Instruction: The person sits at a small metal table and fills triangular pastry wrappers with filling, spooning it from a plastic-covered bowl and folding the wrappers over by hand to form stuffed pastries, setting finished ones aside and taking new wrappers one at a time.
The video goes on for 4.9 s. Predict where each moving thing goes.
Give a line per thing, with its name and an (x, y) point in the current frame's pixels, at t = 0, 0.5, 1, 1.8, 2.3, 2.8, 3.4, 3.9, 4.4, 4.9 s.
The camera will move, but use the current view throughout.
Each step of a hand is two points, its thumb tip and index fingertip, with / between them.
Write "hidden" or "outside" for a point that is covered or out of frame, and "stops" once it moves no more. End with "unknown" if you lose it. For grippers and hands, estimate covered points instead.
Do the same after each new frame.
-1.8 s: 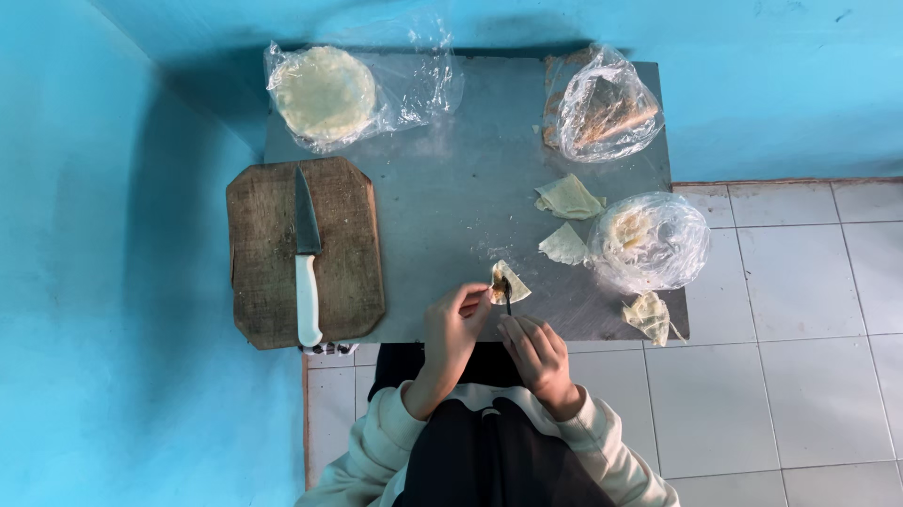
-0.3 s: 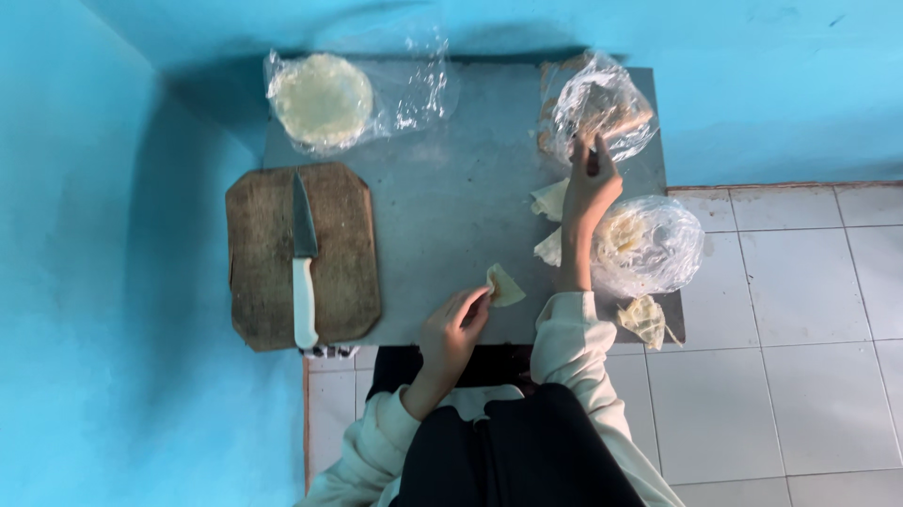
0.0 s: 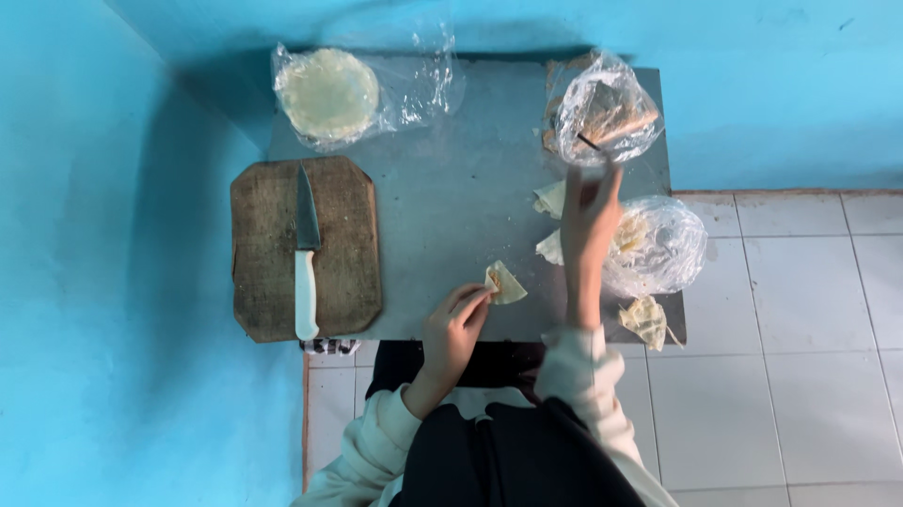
right hand: (575, 171)/(598, 159) (524, 299)/(537, 287) (523, 293)/(529, 288) (511, 292)/(512, 278) (509, 302)/(507, 287) (499, 313)/(506, 288) (500, 295)/(505, 279) (507, 296)/(508, 285) (515, 311)/(502, 287) (510, 309)/(501, 287)

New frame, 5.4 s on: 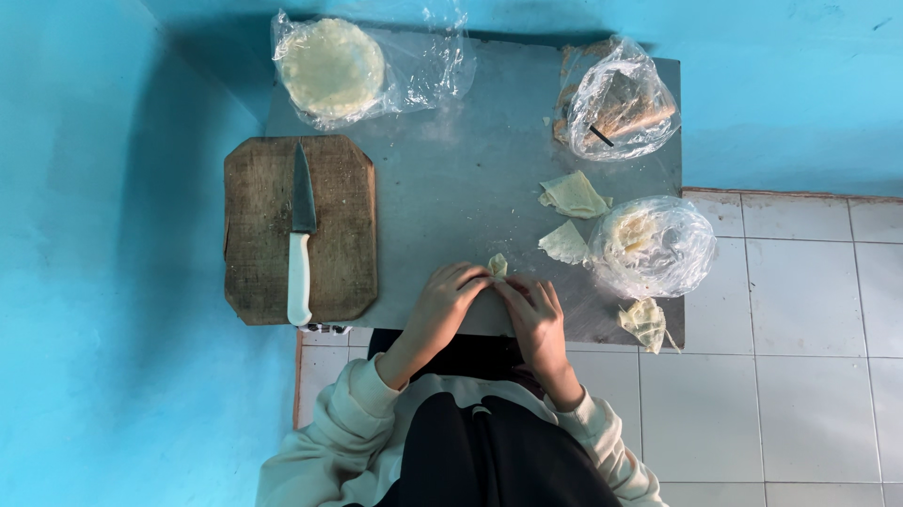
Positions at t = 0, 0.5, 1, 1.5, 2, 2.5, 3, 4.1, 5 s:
left hand: (477, 295)/(490, 277) (473, 295)/(488, 274) (490, 293)/(484, 271) (489, 281)/(485, 271) (483, 288)/(492, 267) (483, 286)/(491, 271) (485, 282)/(486, 271) stops

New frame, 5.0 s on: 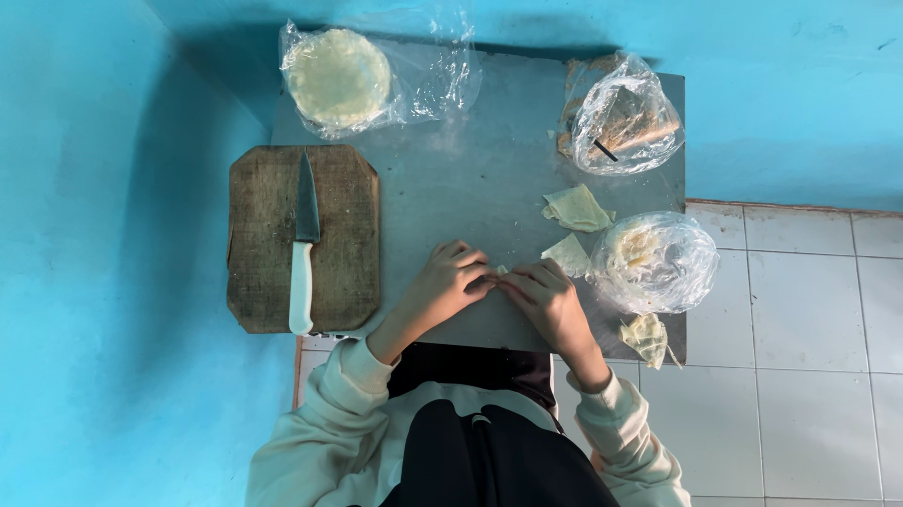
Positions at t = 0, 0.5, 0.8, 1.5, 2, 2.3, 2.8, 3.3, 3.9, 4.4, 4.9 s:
triangular pastry wrapper: (499, 272) (499, 275) (500, 272) (503, 272) (497, 270) (499, 269) (497, 267) (498, 265) (496, 258) stops
left hand: (491, 287)/(491, 275) (490, 285)/(489, 272) (490, 280)/(487, 271) (492, 277)/(489, 269) (493, 283)/(490, 264) (495, 276)/(491, 265) (493, 275)/(494, 258) (492, 269)/(491, 261) (489, 270)/(491, 249) (490, 261)/(488, 248) (486, 262)/(487, 244)
right hand: (508, 290)/(505, 275) (506, 286)/(504, 271) (508, 289)/(508, 275) (522, 270)/(521, 254) (510, 281)/(506, 267) (512, 280)/(511, 265) (510, 277)/(510, 262) (510, 279)/(508, 263) (512, 267)/(508, 254) stops

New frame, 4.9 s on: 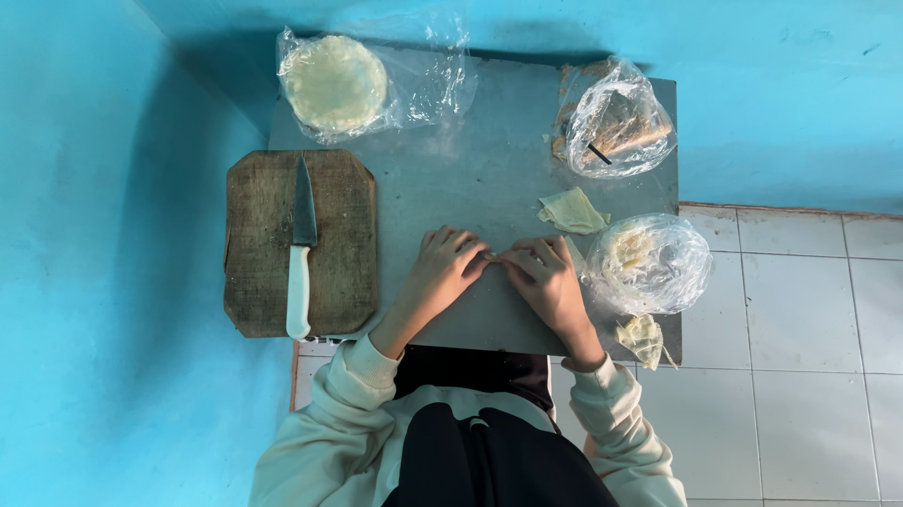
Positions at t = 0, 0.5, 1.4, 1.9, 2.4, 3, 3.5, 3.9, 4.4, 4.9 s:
triangular pastry wrapper: (491, 256) (496, 255) (618, 376) hidden hidden hidden hidden hidden hidden hidden
triangular pastry wrapper: (573, 252) (573, 252) (573, 252) (573, 252) (573, 252) (573, 252) (573, 252) (517, 272) (514, 277) (548, 267)
left hand: (483, 265)/(484, 247) (483, 258)/(483, 247) (496, 285)/(496, 267) (487, 284)/(488, 266) (489, 286)/(489, 270) (489, 285)/(490, 267) (489, 279)/(490, 263) (490, 269)/(480, 249) (498, 273)/(492, 259) (503, 268)/(500, 243)
right hand: (510, 268)/(505, 254) (519, 261)/(510, 234) (619, 386)/(620, 370) (543, 318)/(546, 309) (541, 283)/(551, 272) (534, 330)/(535, 317) (556, 275)/(567, 257) (524, 286)/(531, 263) (524, 276)/(538, 262) (538, 269)/(548, 258)

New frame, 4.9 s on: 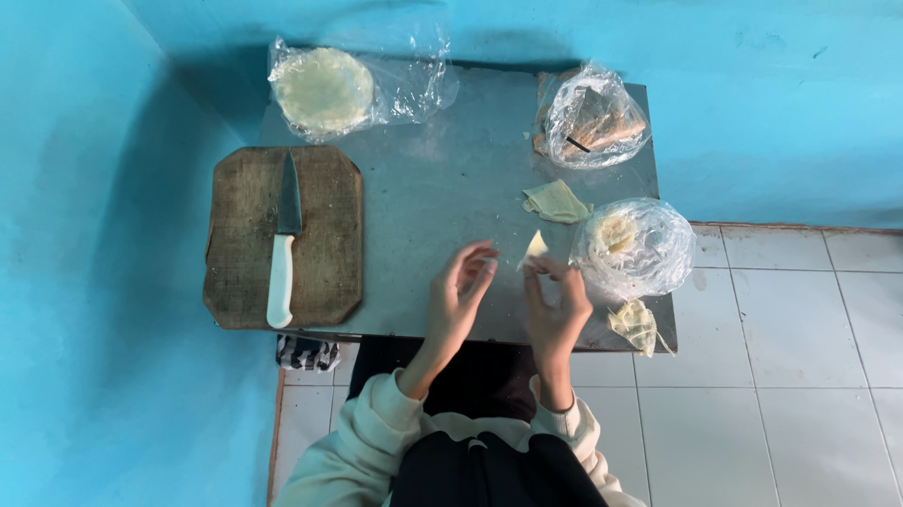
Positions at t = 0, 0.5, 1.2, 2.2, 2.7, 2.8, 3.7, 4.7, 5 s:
triangular pastry wrapper: (535, 251) (497, 270) (492, 277) stops
left hand: (492, 268)/(488, 246) (466, 272)/(490, 273) (483, 282)/(477, 273) (471, 282)/(465, 277) (472, 282)/(465, 279) (472, 283)/(465, 279) (472, 284)/(466, 279) (482, 288)/(472, 267) (484, 282)/(471, 263)
right hand: (527, 269)/(537, 257) (552, 275)/(545, 261) (512, 282)/(516, 273) (598, 262)/(615, 245) (603, 258)/(610, 250) (602, 257)/(611, 246) (591, 254)/(604, 250) (525, 292)/(494, 264) (526, 297)/(497, 264)

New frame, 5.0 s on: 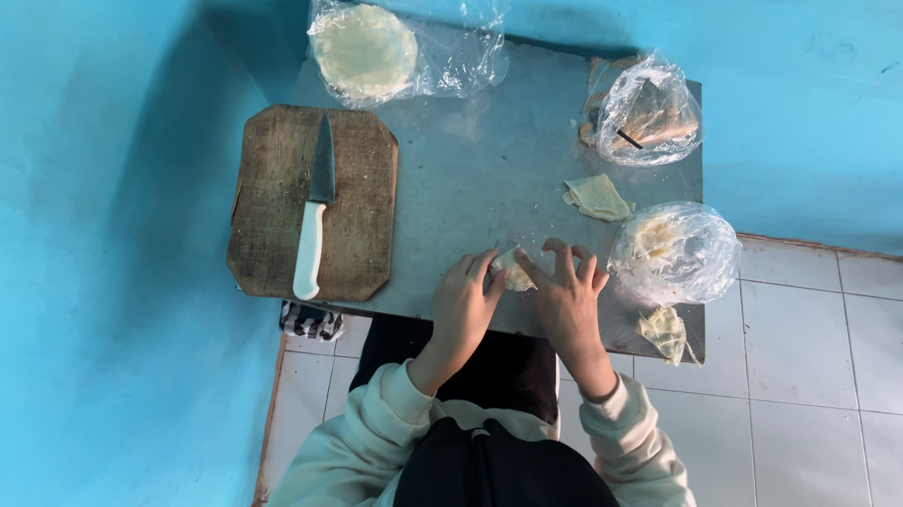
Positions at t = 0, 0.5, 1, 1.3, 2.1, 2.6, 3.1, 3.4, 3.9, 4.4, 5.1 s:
small black spoon: (629, 139) (629, 139) (629, 139) (629, 139) (638, 94) (625, 114) (634, 113) (625, 119) (675, 125) (560, 247) (538, 264)
left hand: (506, 271)/(494, 251) (504, 272)/(497, 258) (501, 267)/(492, 264) stops
right hand: (545, 291)/(519, 254) (548, 284)/(528, 251) (624, 276)/(617, 250) (630, 152)/(643, 128) (668, 93)/(630, 90) (632, 111)/(623, 104) (654, 105)/(643, 110) (646, 110)/(633, 117) (724, 123)/(709, 128) (598, 235)/(586, 241) (554, 268)/(555, 262)

